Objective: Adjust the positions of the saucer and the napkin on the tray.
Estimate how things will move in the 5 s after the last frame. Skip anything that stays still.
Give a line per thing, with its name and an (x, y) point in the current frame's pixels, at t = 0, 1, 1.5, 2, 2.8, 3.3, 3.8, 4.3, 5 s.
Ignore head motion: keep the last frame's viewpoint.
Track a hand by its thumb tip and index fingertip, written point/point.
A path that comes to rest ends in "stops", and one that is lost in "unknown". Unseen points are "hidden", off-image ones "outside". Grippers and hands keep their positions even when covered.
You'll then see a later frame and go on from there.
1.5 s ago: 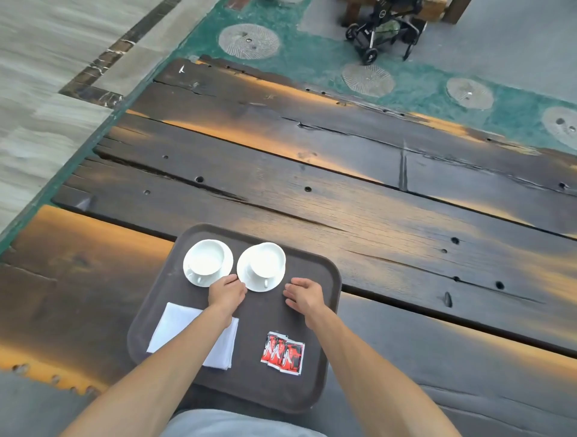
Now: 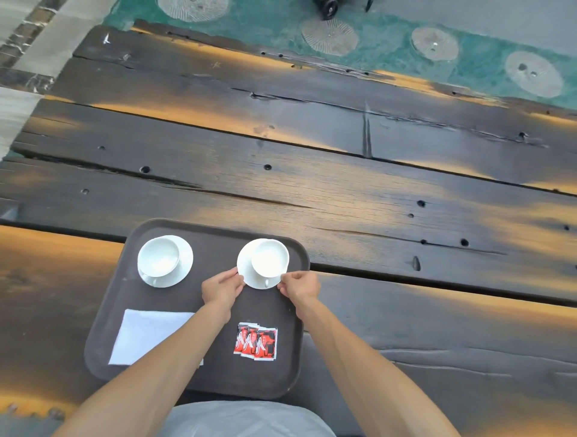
white cup and saucer: (163, 259) (163, 259) (163, 259) (163, 259) (163, 259) (169, 260) (185, 256) (190, 253) (185, 251)
left hand: (242, 280)/(238, 271) (256, 275)/(251, 246) (255, 276)/(251, 244) (198, 240)/(195, 211) (129, 263)/(129, 251) (141, 270)/(142, 251) (158, 265)/(159, 246) (175, 273)/(171, 240) (178, 268)/(171, 238)
right hand: (287, 280)/(282, 281) (274, 276)/(279, 244) (271, 276)/(280, 246) (275, 246)/(278, 223) (188, 260)/(198, 250) (192, 269)/(193, 256) (204, 265)/(206, 251) (199, 265)/(205, 245) (192, 265)/(200, 240)

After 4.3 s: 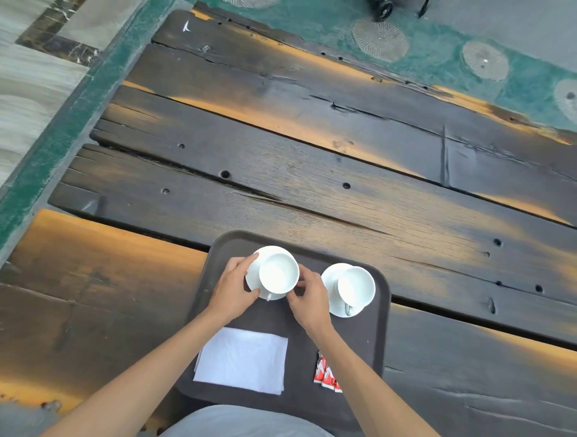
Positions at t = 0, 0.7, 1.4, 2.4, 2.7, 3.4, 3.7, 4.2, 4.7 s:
folded white napkin: (242, 360) (242, 360) (242, 360) (242, 358) (246, 356) (251, 343) (247, 341) (248, 342) (241, 341)
left hand: (260, 292)/(256, 256) (268, 289)/(262, 257) (223, 341)/(223, 311) (216, 333)/(214, 329) (223, 329)/(222, 325) (241, 347)/(238, 313) (238, 355)/(229, 313) (240, 356)/(228, 315) (303, 366)/(306, 348)
right hand: (286, 288)/(292, 266) (281, 288)/(290, 261) (281, 344)/(284, 322) (283, 352)/(284, 351) (287, 352)/(293, 345) (254, 362)/(280, 321) (253, 364)/(282, 323) (258, 366)/(279, 322) (345, 375)/(354, 353)

